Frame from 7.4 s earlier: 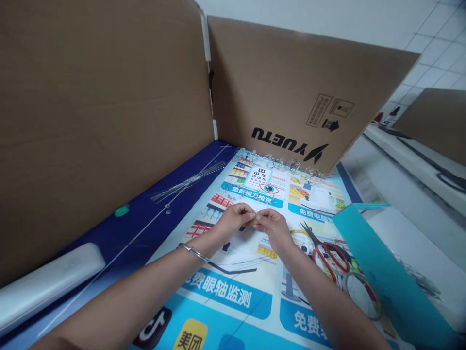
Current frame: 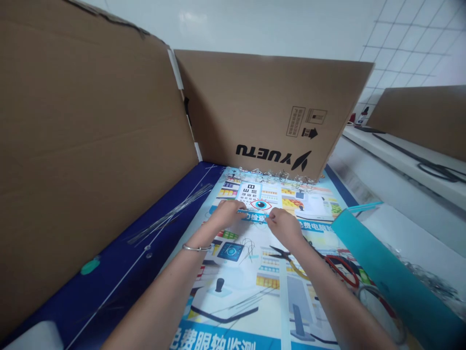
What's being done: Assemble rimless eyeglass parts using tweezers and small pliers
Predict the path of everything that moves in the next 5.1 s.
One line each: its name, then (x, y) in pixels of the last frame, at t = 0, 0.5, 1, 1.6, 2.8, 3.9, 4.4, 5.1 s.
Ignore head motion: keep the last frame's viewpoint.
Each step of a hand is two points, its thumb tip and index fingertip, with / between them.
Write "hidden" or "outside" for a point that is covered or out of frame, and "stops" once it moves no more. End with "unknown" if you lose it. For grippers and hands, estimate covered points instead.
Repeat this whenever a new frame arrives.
yellow-handled small pliers: (287, 256) (287, 256) (287, 256) (287, 256) (287, 256) (287, 256) (287, 256) (284, 235)
thin silver wire eyeglass part: hidden hidden hidden hidden hidden (268, 212) (257, 208) (258, 213)
left hand: (247, 214)/(247, 210) (251, 225)/(252, 227) (248, 240)/(251, 240) (242, 245)/(244, 246) (242, 235)/(245, 238) (269, 209)/(271, 209) (255, 201)/(257, 203) (255, 201)/(256, 203)
right hand: (268, 221)/(270, 221) (257, 249)/(257, 248) (259, 257)/(259, 253) (266, 256)/(264, 254) (270, 257)/(268, 258) (273, 212)/(269, 211) (297, 242)/(288, 238) (300, 238)/(293, 234)

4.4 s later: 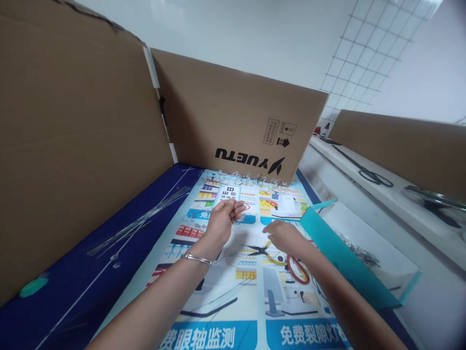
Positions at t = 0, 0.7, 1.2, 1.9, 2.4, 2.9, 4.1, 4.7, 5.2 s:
yellow-handled small pliers: (266, 252) (260, 229) (242, 231) (237, 230) (250, 226) (250, 227) (248, 229) (246, 231) (247, 236)
thin silver wire eyeglass part: (237, 207) (238, 212) (233, 211) (227, 205) (232, 210) (234, 218) (233, 221) stops
left hand: (235, 201)/(237, 203) (235, 201)/(236, 203) (231, 200)/(232, 202) (228, 192)/(228, 194) (233, 200)/(232, 204) (237, 209)/(237, 212) (236, 214)/(236, 218) stops
right hand: (271, 235)/(263, 232) (273, 231)/(267, 228) (247, 236)/(241, 232) (240, 242)/(237, 221) (248, 235)/(252, 222) (253, 234)/(253, 223) (253, 235)/(251, 224) (250, 237)/(249, 226) (249, 242)/(247, 235)

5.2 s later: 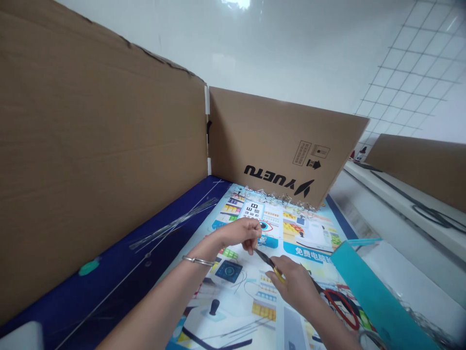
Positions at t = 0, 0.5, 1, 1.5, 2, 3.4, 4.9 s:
yellow-handled small pliers: (272, 264) (274, 268) (281, 260) (283, 261) (274, 256) (266, 260) (268, 269)
left hand: (263, 233)/(259, 238) (266, 241)/(261, 245) (264, 236)/(261, 240) (266, 239)/(264, 242) (269, 239)/(267, 244) (267, 248)/(265, 253) (267, 245)/(266, 252)
right hand: (273, 272)/(270, 263) (274, 275)/(270, 277) (281, 273)/(280, 262) (283, 272)/(281, 262) (283, 263)/(277, 251) (280, 268)/(270, 255) (269, 276)/(270, 282)

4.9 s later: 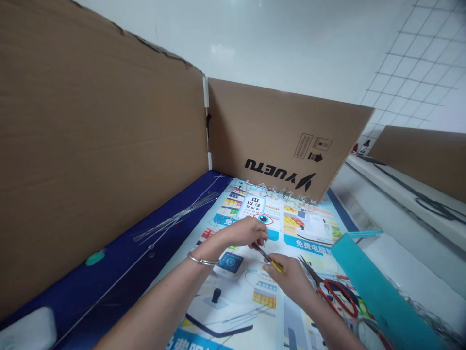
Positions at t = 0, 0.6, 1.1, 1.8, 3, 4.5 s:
yellow-handled small pliers: (269, 260) (269, 261) (282, 250) (280, 252) (276, 259) (277, 263)
thin silver wire eyeglass part: (257, 241) (253, 240) (266, 248) hidden hidden hidden
left hand: (268, 237)/(266, 244) (259, 232)/(257, 236) (263, 250)/(266, 251) (239, 262)/(244, 264) (252, 279)/(253, 280) (269, 259)/(268, 262)
right hand: (269, 266)/(271, 272) (270, 267)/(269, 257) (279, 255)/(277, 247) (277, 260)/(276, 251) (274, 265)/(273, 253) (271, 272)/(270, 265)

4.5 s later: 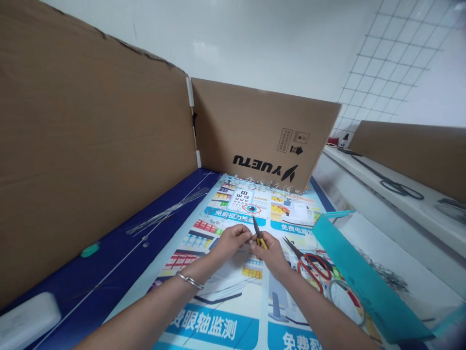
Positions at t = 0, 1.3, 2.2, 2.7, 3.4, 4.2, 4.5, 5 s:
yellow-handled small pliers: (260, 237) (248, 241) (248, 240) (247, 239) (249, 238) (254, 243) (254, 242) (251, 238)
thin silver wire eyeglass part: (250, 239) (230, 235) (233, 236) (232, 235) (234, 231) (237, 234) stops
left hand: (252, 233)/(252, 236) (230, 223)/(229, 225) (234, 226)/(232, 226) (234, 225)/(231, 226) (236, 221)/(234, 223) (239, 228)/(239, 230) stops

